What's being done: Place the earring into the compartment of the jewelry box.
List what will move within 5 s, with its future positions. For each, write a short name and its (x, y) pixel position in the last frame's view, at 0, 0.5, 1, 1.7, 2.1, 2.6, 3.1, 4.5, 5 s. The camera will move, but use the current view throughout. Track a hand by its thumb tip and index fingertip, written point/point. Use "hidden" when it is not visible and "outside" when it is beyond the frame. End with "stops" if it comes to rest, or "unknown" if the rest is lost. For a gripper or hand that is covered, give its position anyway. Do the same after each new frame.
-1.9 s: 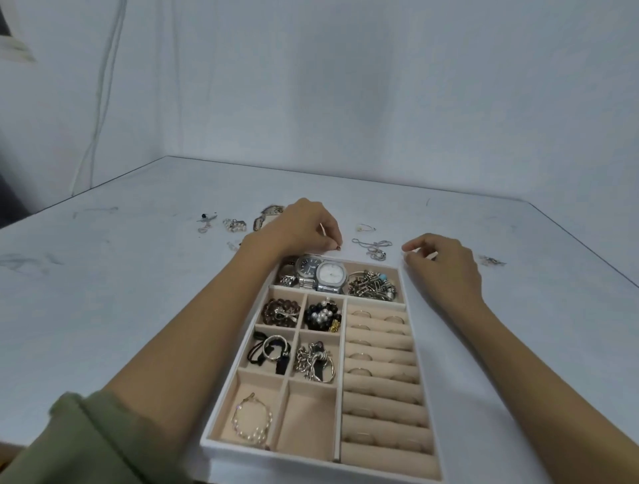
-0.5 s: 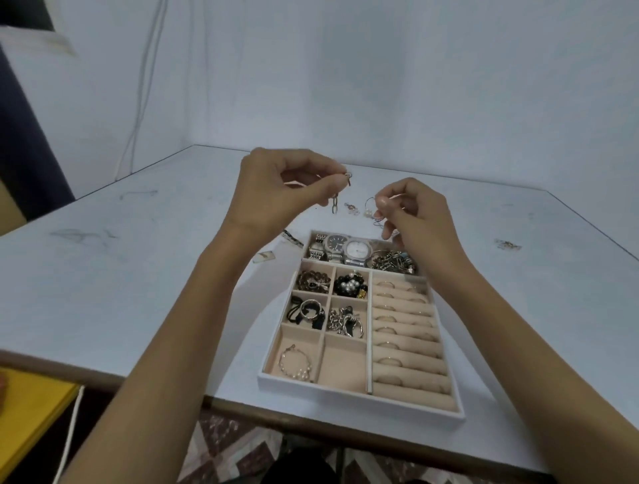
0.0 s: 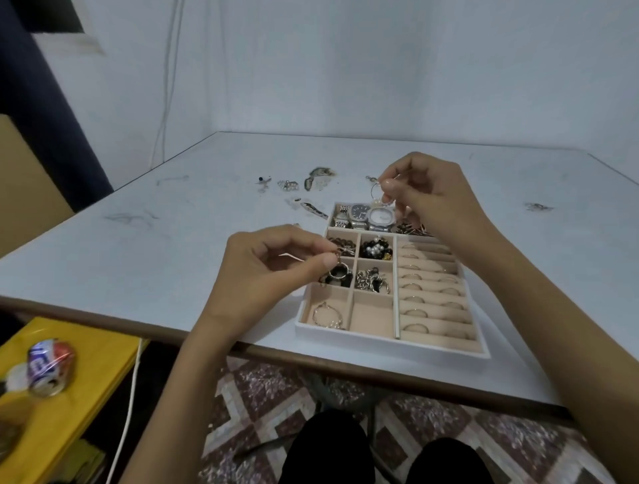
gold chain-link earring: (330, 271) (331, 302) (327, 304) (327, 314) stops
thin gold hoop earring with pearls: (379, 192) (384, 192) (382, 195) (382, 195) (367, 262) (377, 325) stops
left hand: (331, 262)/(332, 250) (339, 279)/(341, 274) (330, 278)/(338, 280) (311, 264)/(337, 267) (301, 254)/(291, 225) (302, 252)/(294, 226) (303, 252)/(294, 228) (299, 248)/(295, 229) (272, 185)/(280, 183)
right hand: (386, 184)/(381, 183) (390, 178)/(385, 179) (387, 181)/(384, 181) (387, 182)/(383, 182) (358, 243)/(354, 243) (358, 323)/(356, 310) (360, 330)/(353, 317) (541, 217)/(528, 213) (543, 215)/(521, 205)

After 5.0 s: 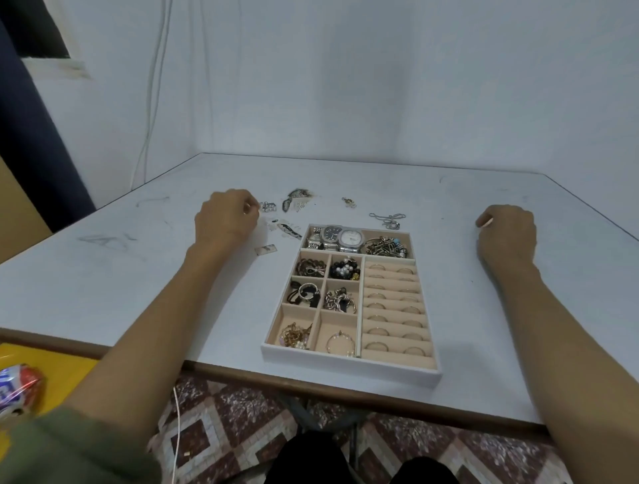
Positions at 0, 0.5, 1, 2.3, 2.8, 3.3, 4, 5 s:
black bead earring: hidden hidden hidden (312, 204) (318, 251) (299, 259) (303, 288) hidden
gold dangling earring: hidden hidden hidden (425, 217) (378, 231) (365, 243) (367, 245) hidden
left hand: (249, 207)/(257, 205) (239, 207)/(243, 210) (236, 206)/(232, 204) (311, 196)/(317, 185) (318, 243)/(324, 229) (299, 247)/(302, 234) (305, 272)/(312, 272) (265, 244)/(280, 247)
right hand: (503, 235)/(484, 226) (501, 229)/(481, 221) (493, 222)/(472, 204) (416, 207)/(411, 196) (377, 221)/(358, 221) (363, 232)/(343, 233) (364, 233)/(345, 234) (351, 253)/(339, 240)

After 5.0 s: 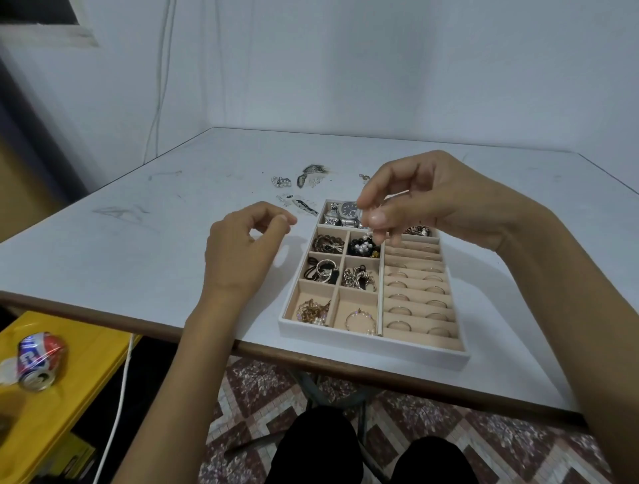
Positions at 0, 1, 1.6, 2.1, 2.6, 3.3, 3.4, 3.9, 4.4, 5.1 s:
gold dangling earring: hidden (355, 295) (354, 302) (355, 313) (351, 315) (346, 318) stops
left hand: (282, 217)/(297, 221) (291, 239)/(297, 223) (293, 240)/(298, 223) (293, 238)/(297, 222) (292, 239)/(297, 222) (293, 236)/(297, 223) (294, 235)/(298, 224) (276, 189)/(278, 176) (285, 180)/(285, 180) (279, 185)/(284, 185)
right hand: (375, 227)/(362, 213) (348, 297)/(329, 274) (365, 301)/(335, 276) (360, 300)/(331, 285) (354, 315)/(323, 302) (429, 181)/(420, 170) (448, 191)/(434, 180) (435, 207)/(428, 202) (435, 201)/(426, 198) (368, 177)/(359, 175)

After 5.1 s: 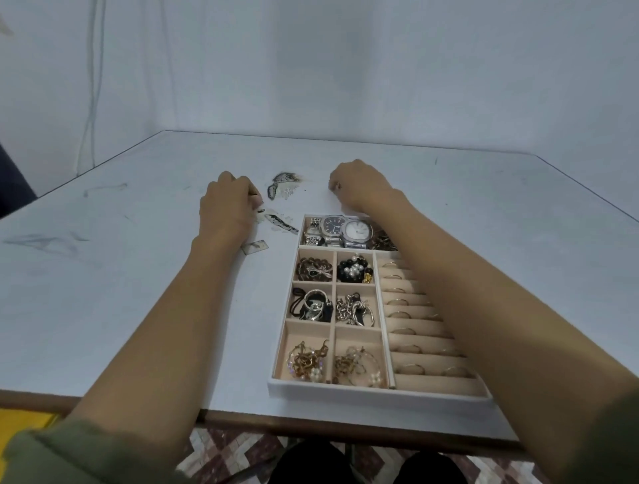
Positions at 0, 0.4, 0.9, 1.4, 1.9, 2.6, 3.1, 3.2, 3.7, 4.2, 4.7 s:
pearl cluster earring: hidden hidden hidden (261, 182) (304, 192) (319, 252) (324, 272) (322, 275) (317, 276) (316, 298) (308, 306)
small gold earring: (334, 189) (344, 184) (384, 149) (359, 205) (371, 204) (359, 227) (357, 234) (358, 235) (357, 236) (356, 238) (356, 250)
left hand: (247, 197)/(253, 197) (243, 197)/(253, 200) (241, 197)/(251, 193) (253, 161)/(260, 166) (293, 176)/(309, 174) (312, 244)/(319, 237) (327, 256)/(327, 260) (322, 255)/(327, 264) (314, 255)/(324, 268) (317, 273)/(328, 283) (274, 240)/(299, 240)
right hand: (345, 185)/(335, 183) (361, 180)/(344, 180) (388, 156)/(375, 141) (367, 220)/(350, 201) (372, 216)/(358, 198) (364, 232)/(352, 219) (362, 240)/(350, 226) (362, 239)/(350, 226) (362, 241)/(350, 228) (363, 244)/(348, 229) (357, 252)/(347, 235)

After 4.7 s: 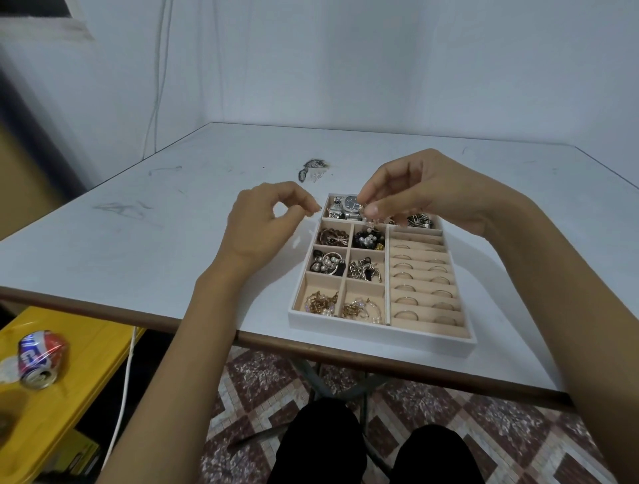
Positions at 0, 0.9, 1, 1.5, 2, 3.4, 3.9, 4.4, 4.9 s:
small gold earring: (365, 216) (355, 281) (362, 291) (359, 289) (359, 301) hidden hidden hidden hidden
left hand: (299, 208)/(320, 210) (303, 226)/(305, 205) (303, 226)/(305, 205) (303, 226)/(304, 205) (304, 227)/(305, 205) (416, 182)/(401, 201) (367, 184)/(368, 196) (355, 189)/(366, 187) (342, 175)/(355, 180)
right hand: (367, 219)/(360, 206) (364, 280)/(351, 268) (367, 289)/(358, 273) (370, 282)/(354, 271) (366, 297)/(354, 288) (414, 199)/(406, 195) (420, 197)/(413, 195) (420, 194)/(417, 188) (419, 193)/(417, 187)

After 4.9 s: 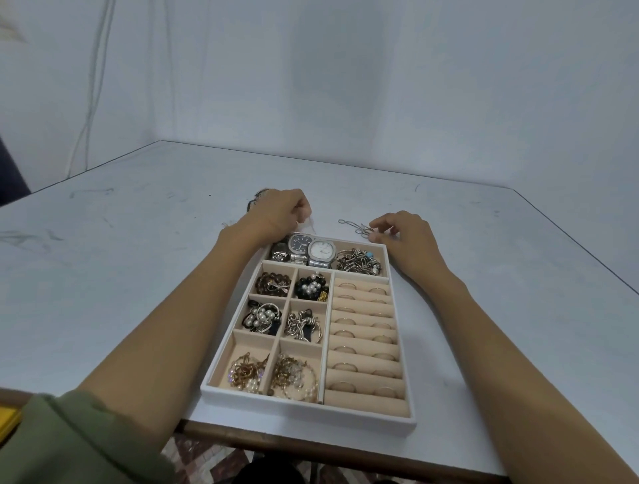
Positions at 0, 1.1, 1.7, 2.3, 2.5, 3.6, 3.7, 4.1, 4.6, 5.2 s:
silver chain bracelet with leaf ornament: (309, 226) (305, 187) (306, 165) (280, 117) (265, 119) (218, 208) (209, 204) (194, 208) (213, 237) (233, 311)
silver snake chain: (357, 228) (370, 224) (433, 197) (382, 192) (372, 199) (362, 217) (362, 217) (359, 219) (356, 220) (353, 220)
left hand: (293, 209)/(306, 215) (288, 124)/(293, 133) (278, 98)/(283, 109) (230, 49)/(226, 53) (214, 61)/(205, 50) (165, 114)/(159, 119) (151, 108)/(143, 113) (127, 100)/(117, 100) (170, 153)/(152, 157) (230, 223)/(233, 231)
right hand: (370, 232)/(369, 225) (394, 216)/(389, 220) (432, 169)/(443, 170) (381, 164)/(394, 167) (365, 166)/(379, 172) (354, 179)/(370, 184) (353, 177)/(369, 186) (351, 173)/(362, 185) (348, 173)/(360, 189) (346, 173)/(359, 188)

